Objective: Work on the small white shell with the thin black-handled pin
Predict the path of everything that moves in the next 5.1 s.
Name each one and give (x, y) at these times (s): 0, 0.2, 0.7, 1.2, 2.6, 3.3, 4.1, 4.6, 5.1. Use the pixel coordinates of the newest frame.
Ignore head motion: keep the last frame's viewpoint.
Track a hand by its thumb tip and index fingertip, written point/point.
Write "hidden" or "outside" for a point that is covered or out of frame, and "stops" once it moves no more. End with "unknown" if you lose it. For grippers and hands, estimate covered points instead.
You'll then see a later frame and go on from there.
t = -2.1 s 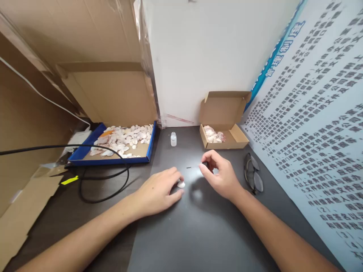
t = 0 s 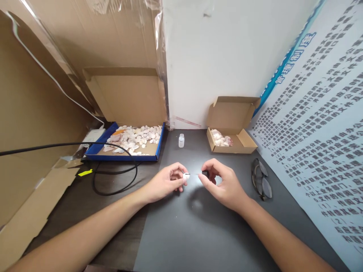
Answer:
left hand: (191, 179)/(187, 176) (192, 180)/(187, 177) (191, 180)/(184, 179) (192, 184)/(184, 183) (188, 179)/(184, 179) (187, 179)/(182, 178) (187, 175)/(185, 178) stops

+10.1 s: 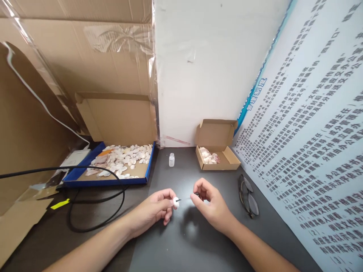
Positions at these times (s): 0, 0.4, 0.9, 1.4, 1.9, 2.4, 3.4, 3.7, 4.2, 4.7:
small white shell: (176, 202) (175, 203) (175, 202) (177, 195) (177, 196) stops
left hand: (178, 203)/(175, 204) (179, 204)/(175, 204) (180, 202)/(175, 205) (179, 195)/(176, 199) (179, 196)/(176, 200) (178, 198)/(175, 201) stops
right hand: (191, 195)/(196, 195) (189, 198)/(194, 198) (192, 192)/(196, 194) (188, 186)/(191, 191) (190, 188)/(195, 193) (193, 187)/(197, 191) (193, 192)/(198, 190) (190, 196)/(194, 192) (193, 195)/(196, 191) (191, 197)/(194, 193)

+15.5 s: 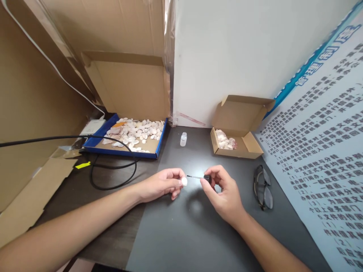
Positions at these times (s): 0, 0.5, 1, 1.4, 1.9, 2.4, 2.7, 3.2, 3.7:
small white shell: (184, 181) (185, 179) (185, 179) (185, 179) (185, 174) (185, 175) (184, 176) stops
left hand: (188, 184)/(183, 183) (188, 181)/(184, 182) (188, 179)/(183, 182) (188, 178)/(183, 182) (187, 176)/(185, 177) (188, 176)/(184, 178) (188, 174)/(184, 179) stops
right hand: (202, 181)/(206, 179) (204, 179)/(207, 177) (207, 177)/(210, 176) (207, 179)/(209, 178) (204, 172)/(208, 173) (204, 172)/(207, 173) (204, 172)/(207, 173) (200, 175)/(204, 174) (199, 175)/(204, 174)

